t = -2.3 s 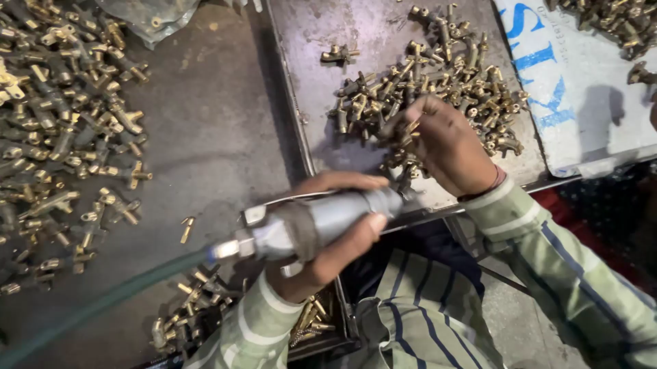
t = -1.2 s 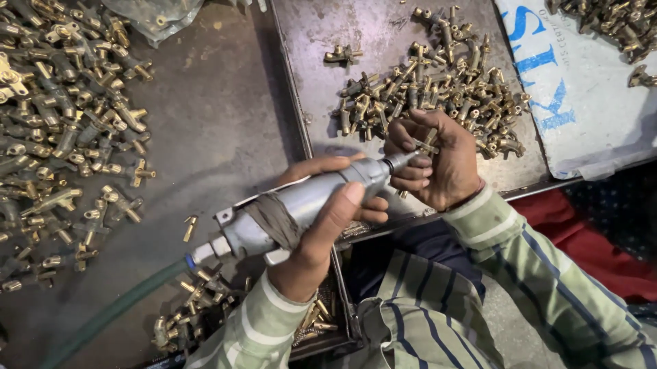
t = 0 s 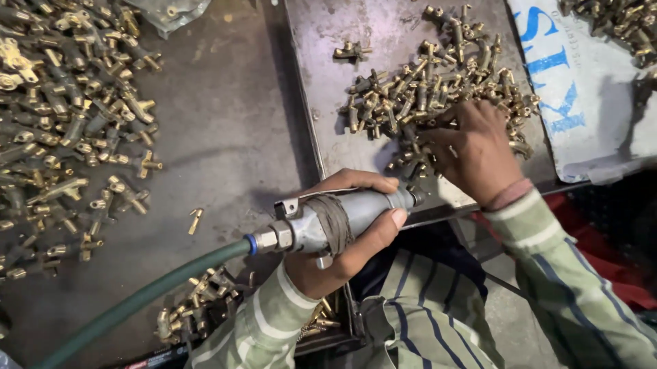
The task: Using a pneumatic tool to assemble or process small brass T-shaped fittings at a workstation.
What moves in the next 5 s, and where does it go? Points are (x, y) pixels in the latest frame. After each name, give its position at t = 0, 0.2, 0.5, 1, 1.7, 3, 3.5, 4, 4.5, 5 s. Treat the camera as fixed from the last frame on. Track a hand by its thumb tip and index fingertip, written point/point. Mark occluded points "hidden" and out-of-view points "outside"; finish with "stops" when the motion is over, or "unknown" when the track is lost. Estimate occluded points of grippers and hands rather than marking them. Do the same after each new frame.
silver pneumatic screwdriver: (339, 218) (338, 221) (303, 201) (288, 196) (288, 203) (309, 187) (306, 182) (313, 183) (339, 202) (303, 196)
brass T-shaped fitting: hidden hidden hidden hidden (413, 125) (440, 145) (434, 149) hidden hidden hidden
left hand: (396, 219)/(392, 191) (395, 218)/(390, 190) (355, 188)/(348, 160) (336, 176)/(327, 150) (343, 183)/(332, 155) (341, 169)/(339, 146) (325, 160)/(341, 151) (343, 170)/(350, 149) (388, 202)/(382, 180) (362, 180)/(352, 156)
right hand: (437, 148)/(424, 137) (408, 158)/(405, 143) (418, 129)/(417, 120) (394, 184)/(389, 157) (427, 126)/(415, 118) (446, 104)/(427, 144) (440, 119)/(422, 146) (404, 123)/(422, 153) (404, 155)/(398, 141) (408, 141)/(409, 106)

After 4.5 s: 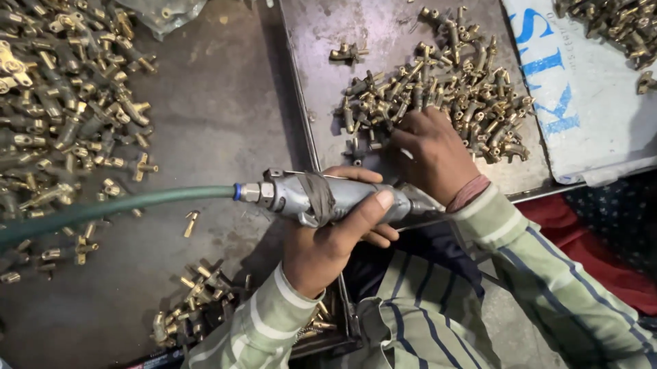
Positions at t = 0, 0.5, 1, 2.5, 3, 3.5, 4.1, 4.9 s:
silver pneumatic screwdriver: (334, 201) (297, 194) (293, 179) (280, 178) (289, 181) (301, 186) (284, 178) (333, 204)
brass T-shaped fitting: hidden (405, 121) (396, 163) hidden hidden (366, 152) (400, 138) (440, 121)
left hand: (382, 200)/(376, 180) (355, 178)/(346, 154) (337, 168)/(330, 165) (322, 188)/(312, 181) (330, 187)/(315, 175) (355, 175)/(333, 156) (335, 160)/(326, 138) (387, 193)/(377, 156)
right hand: (400, 156)/(394, 142) (403, 142)/(404, 108) (387, 175)/(381, 152) unknown

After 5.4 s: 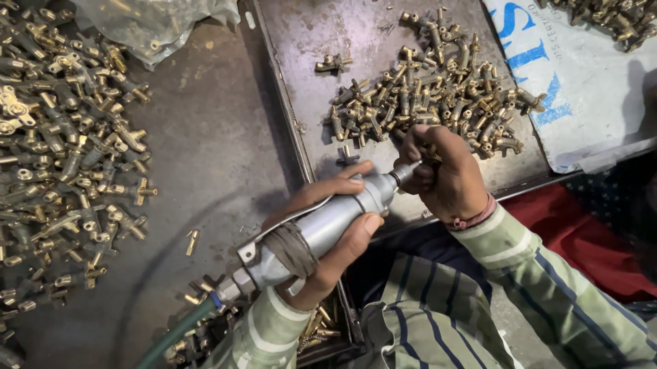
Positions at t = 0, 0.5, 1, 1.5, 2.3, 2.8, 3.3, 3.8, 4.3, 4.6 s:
silver pneumatic screwdriver: (316, 233) (333, 235) (291, 228) (319, 238) (308, 216) (305, 220) (368, 249) (341, 241) (298, 217) (317, 231)
brass T-shaped fitting: (431, 156) (237, 87) hidden hidden hidden hidden hidden hidden hidden hidden
brass T-shaped fitting: (398, 178) (398, 178) (404, 176) (424, 153) (431, 151) (424, 155) (77, 75) hidden hidden hidden
brass T-shaped fitting: (347, 157) (347, 157) (347, 157) (347, 157) (347, 157) (347, 157) (347, 157) (384, 149) (420, 141) (422, 151)
left hand: (373, 224)/(360, 187) (385, 232)/(379, 203) (342, 207)/(331, 177) (370, 222)/(358, 189) (352, 203)/(344, 170) (347, 204)/(340, 169) (415, 258)/(414, 231) (391, 245)/(390, 219) (347, 202)/(338, 168) (366, 220)/(354, 181)
right hand: (426, 125)/(421, 158) (486, 87)/(439, 72) (404, 179)/(399, 172) (422, 124)/(410, 156) (428, 120)/(423, 156) (424, 128)/(419, 158) (379, 119)/(373, 108) (377, 182)/(372, 153) (439, 104)/(416, 135) (422, 119)/(409, 151)

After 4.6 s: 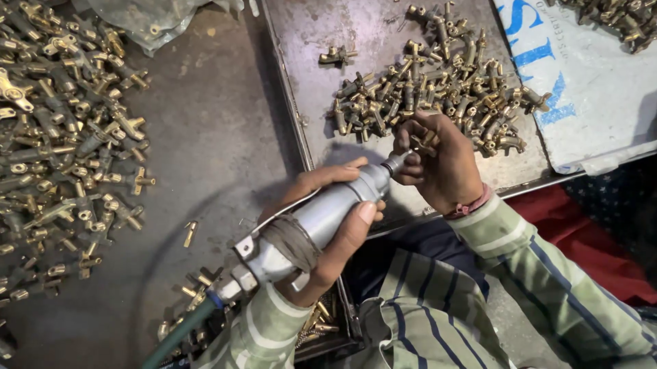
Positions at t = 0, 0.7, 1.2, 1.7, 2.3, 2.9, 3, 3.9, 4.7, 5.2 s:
silver pneumatic screwdriver: (316, 222) (299, 199) (299, 201) (337, 215) (309, 207) (309, 219) (316, 223) (300, 202) (326, 211) (304, 214)
brass T-shaped fitting: (424, 142) (429, 155) (428, 156) (61, 81) hidden hidden hidden hidden hidden hidden
brass T-shaped fitting: hidden hidden hidden hidden (416, 117) (422, 141) (423, 145) (417, 146) hidden hidden
brass T-shaped fitting: hidden hidden hidden hidden hidden hidden hidden hidden (378, 142) (431, 143)
left hand: (365, 212)/(355, 172) (329, 178)/(333, 157) (329, 182)/(333, 159) (382, 210)/(381, 189) (356, 198)/(351, 174) (360, 203)/(348, 169) (365, 208)/(354, 171) (338, 182)/(336, 159) (372, 208)/(371, 190) (354, 198)/(346, 165)
right hand: (424, 113)/(410, 146) (433, 120)/(419, 154) (429, 125)/(416, 155) (388, 109)/(381, 69) (412, 131)/(411, 111) (427, 111)/(410, 141) (423, 119)/(411, 146) (415, 118)/(408, 148) (386, 167)/(378, 142) (436, 115)/(419, 134)

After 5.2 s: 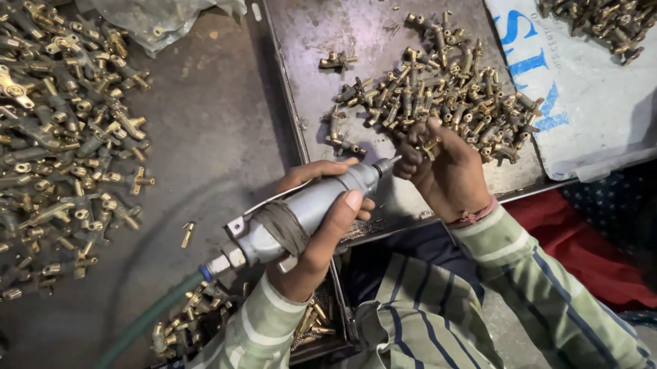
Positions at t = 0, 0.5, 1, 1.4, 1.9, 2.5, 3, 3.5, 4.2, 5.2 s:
silver pneumatic screwdriver: (303, 215) (320, 223) (303, 215) (342, 228) (330, 224) (310, 219) (315, 220) (304, 214) (310, 213) (315, 231)
brass T-shaped fitting: (428, 148) (426, 152) (423, 156) (298, 129) hidden hidden hidden hidden hidden hidden
brass T-shaped fitting: (351, 149) (351, 149) (351, 149) (351, 149) (381, 139) (420, 149) (424, 155) stops
left hand: (352, 200)/(344, 168) (368, 211)/(359, 177) (351, 198)/(344, 166) (391, 229)/(389, 204) (380, 222)/(376, 198) (357, 204)/(350, 172) (363, 208)/(355, 174) (345, 196)/(339, 165) (351, 200)/(345, 170) (365, 217)/(354, 180)
right hand: (433, 120)/(417, 138) (426, 120)/(415, 156) (421, 127)/(414, 158) (411, 108)/(384, 91) (386, 154)/(377, 118) (418, 120)/(407, 150) (416, 129)/(414, 159) (419, 130)/(415, 161) (415, 132)/(413, 161) (410, 137)/(412, 163)

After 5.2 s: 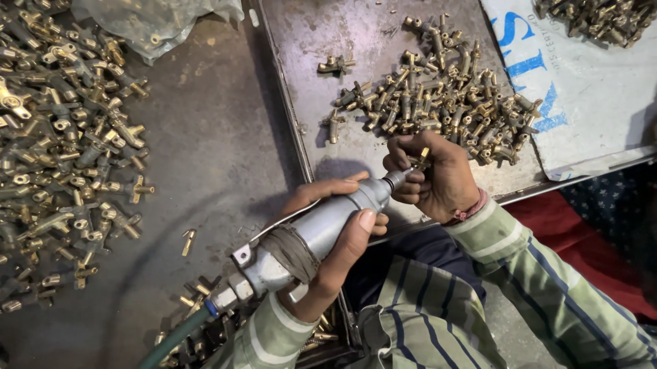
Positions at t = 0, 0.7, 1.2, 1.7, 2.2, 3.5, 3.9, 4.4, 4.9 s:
silver pneumatic screwdriver: (313, 234) (320, 235) (286, 246) (195, 306) (287, 262) (333, 269) (326, 262) (353, 284) (360, 292)
brass T-shaped fitting: (421, 159) (426, 160) (393, 153) hidden hidden hidden hidden hidden hidden
brass T-shaped fitting: (333, 126) (333, 126) (333, 126) (328, 111) (384, 156) (447, 200) (440, 202) (443, 195) (436, 194)
left hand: (364, 219)/(353, 182) (371, 221)/(363, 189) (341, 227)/(331, 190) (243, 265)/(222, 233) (333, 238)/(315, 211) (377, 251)/(363, 216) (368, 246)/(355, 214) (401, 267)/(385, 227) (404, 271)/(384, 230)
right hand: (409, 136)/(411, 163) (413, 133)/(416, 163) (392, 117)/(378, 135) (315, 125)/(328, 110) (400, 148)/(381, 145) (446, 170)/(435, 204) (441, 172)/(431, 202) (440, 164)/(433, 198) (431, 166)/(427, 199)

